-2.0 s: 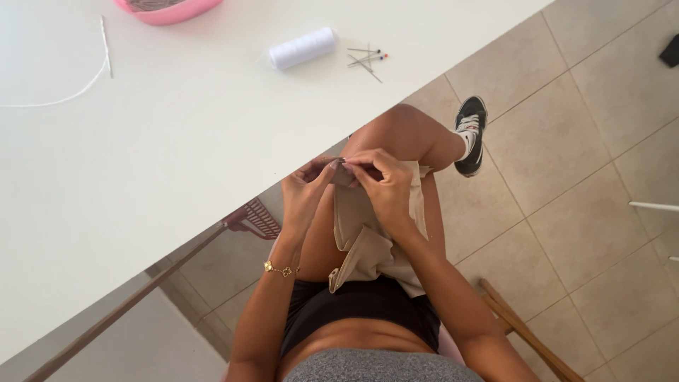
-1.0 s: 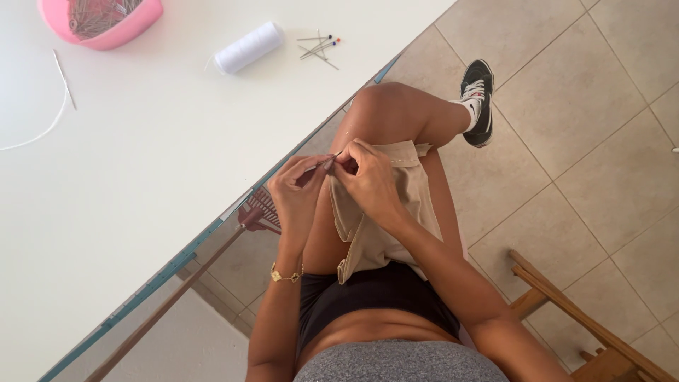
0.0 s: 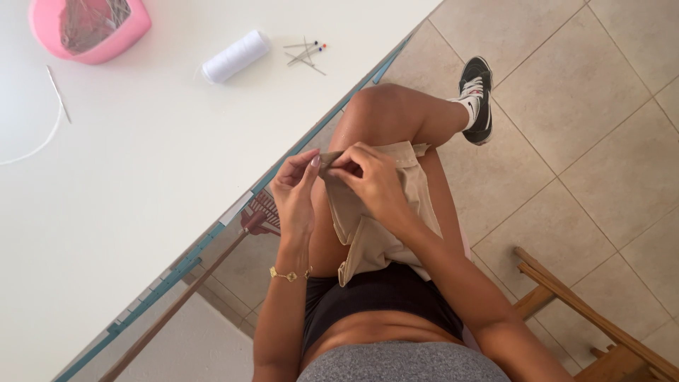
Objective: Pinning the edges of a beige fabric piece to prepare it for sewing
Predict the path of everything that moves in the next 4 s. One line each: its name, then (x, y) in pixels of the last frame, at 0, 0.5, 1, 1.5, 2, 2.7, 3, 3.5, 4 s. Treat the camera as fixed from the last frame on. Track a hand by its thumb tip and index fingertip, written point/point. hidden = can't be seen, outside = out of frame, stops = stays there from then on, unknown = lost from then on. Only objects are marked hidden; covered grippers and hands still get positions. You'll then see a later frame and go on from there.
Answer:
silver pin: hidden hidden hidden (330, 96) (340, 158) (344, 164) (340, 169) (341, 166) hidden
left hand: (318, 159)/(316, 151) (346, 166)/(334, 143) (339, 162)/(337, 164) (334, 162)/(336, 164) (335, 158)/(335, 153) (341, 162)/(342, 159) (339, 156)/(337, 152) (334, 160)/(329, 154) (343, 168)/(339, 148)
right hand: (331, 170)/(335, 162) (342, 167)/(342, 141) (329, 119)/(323, 74) (339, 79)/(340, 97) (348, 161)/(349, 161) (344, 171)/(353, 171) (342, 174)/(351, 173) (343, 170)/(349, 170) (353, 172)/(352, 149)

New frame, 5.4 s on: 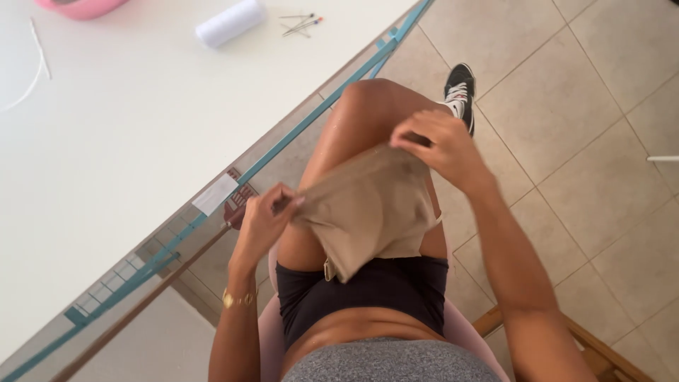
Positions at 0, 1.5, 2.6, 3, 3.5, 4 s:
beige fabric piece: (366, 210) (354, 208) (351, 202) (352, 200) (345, 204) (351, 206)
dark-headed pin: hidden hidden hidden (368, 30) (307, 179) (321, 178)
left hand: (305, 203)/(297, 207) (316, 176)/(315, 178) (313, 176)/(310, 182) (315, 178)/(312, 180) (315, 175)/(313, 171) (314, 175)/(313, 171)
right hand: (391, 146)/(396, 140) (317, 96)/(316, 43) (331, 70)/(336, 12) (358, 34)/(356, 38) (314, 179)/(308, 178) (325, 182)/(326, 178)

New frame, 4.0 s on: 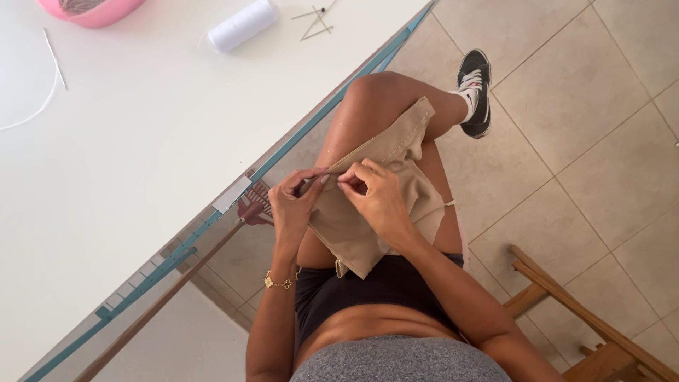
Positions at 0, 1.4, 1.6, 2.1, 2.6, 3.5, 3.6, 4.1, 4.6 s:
red-headed pin: (330, 6) (330, 6) (330, 6) (330, 6) (335, 98) (340, 174) stops
left hand: (328, 177)/(327, 173) (310, 174)/(303, 164) (310, 164)/(315, 160) (338, 169)/(330, 176) (334, 172)/(325, 184) (333, 167)/(333, 170) (331, 165)/(332, 169) (336, 170)/(336, 168) (327, 166)/(323, 158)
right hand: (338, 183)/(340, 179) (351, 171)/(351, 170) (352, 168)/(347, 167) (347, 135)/(340, 121) (364, 51)/(364, 20) (345, 176)/(344, 172) (346, 177)/(347, 175) (342, 174)/(348, 170) (337, 173)/(346, 170)

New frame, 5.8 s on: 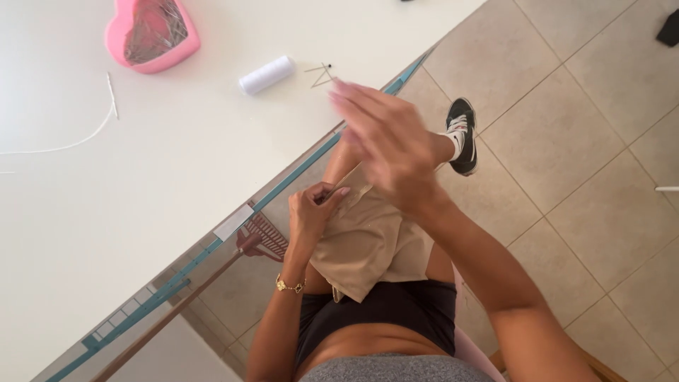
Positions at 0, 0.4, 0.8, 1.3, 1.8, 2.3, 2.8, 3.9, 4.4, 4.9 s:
black-headed pin: (321, 75) (313, 84) (288, 113) stops
silver pin: hidden hidden hidden hidden (331, 127) (353, 184) (350, 184) (346, 187) hidden hidden
left hand: (346, 188)/(339, 201) (343, 190)/(337, 205) (343, 192)/(340, 199) (349, 193)/(342, 192) (356, 187)/(345, 183) (351, 178)/(349, 184) (343, 174)/(343, 175) (340, 177)/(333, 170) (361, 168)/(344, 167) (361, 176)/(352, 182)
right hand: (333, 131)/(331, 101) (308, 140)/(304, 102) (304, 162)/(289, 132) (316, 147)/(310, 152) (343, 127)/(341, 128) (355, 185)/(356, 183) (353, 188)/(355, 185) (347, 188)/(361, 184) (366, 186)/(362, 174) (371, 166)/(376, 167)

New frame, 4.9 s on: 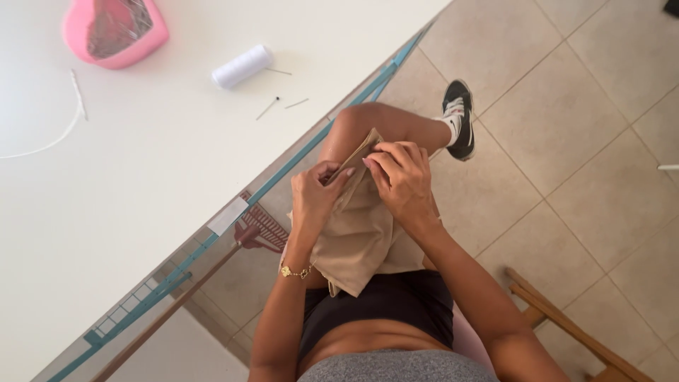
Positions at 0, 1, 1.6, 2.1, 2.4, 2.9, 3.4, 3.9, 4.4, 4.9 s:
beige fabric piece: (359, 225) (383, 232) (366, 234) (350, 233) (347, 237) (351, 234) (361, 230) (366, 219) (366, 230) (373, 245)
silver pin: (297, 103) (321, 107) (349, 182) (338, 181) (336, 182) (342, 182) (354, 182) hidden hidden hidden
left hand: (355, 168)/(346, 174) (361, 191)/(351, 190) (344, 178)/(345, 179) (331, 178)/(330, 177) (332, 182)/(332, 177) (333, 180)/(327, 170) (348, 176)/(336, 169) (342, 170)/(341, 151) (364, 172)/(365, 169) (380, 207)/(371, 202)
right hand: (364, 158)/(369, 159) (330, 121)/(330, 122) (358, 179)/(354, 179) (346, 181)/(343, 182) (341, 185)/(342, 184) (346, 183)/(352, 182) (358, 183)/(370, 181) (361, 158)/(372, 145) (365, 181)/(382, 137) (382, 212)/(393, 207)

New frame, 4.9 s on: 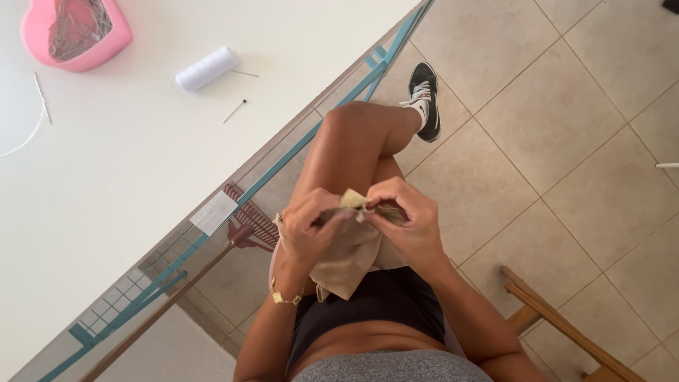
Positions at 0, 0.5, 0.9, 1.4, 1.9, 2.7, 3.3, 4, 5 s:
beige fabric piece: (346, 246) (351, 260) (348, 263) (346, 258) (334, 242) (329, 254) (338, 235) (341, 242) (345, 235)
black-headed pin: (234, 111) (234, 111) (234, 111) (234, 111) (234, 111) (307, 153) (339, 172) (342, 174) hidden
left hand: (355, 208)/(346, 203) (353, 217)/(354, 218) (358, 219)/(360, 220) (365, 224)/(351, 210) (327, 174)/(329, 179) (341, 182)/(343, 185) (333, 165)/(335, 164) (338, 170)/(343, 166) (335, 172)/(328, 159)
right hand: (354, 213)/(365, 207) (368, 227)/(378, 225) (353, 231)/(372, 206) (351, 210)/(358, 207) (290, 175)/(283, 159) (302, 197)/(295, 201) (344, 172)/(343, 170) (345, 178)/(348, 176) (341, 179)/(357, 150)

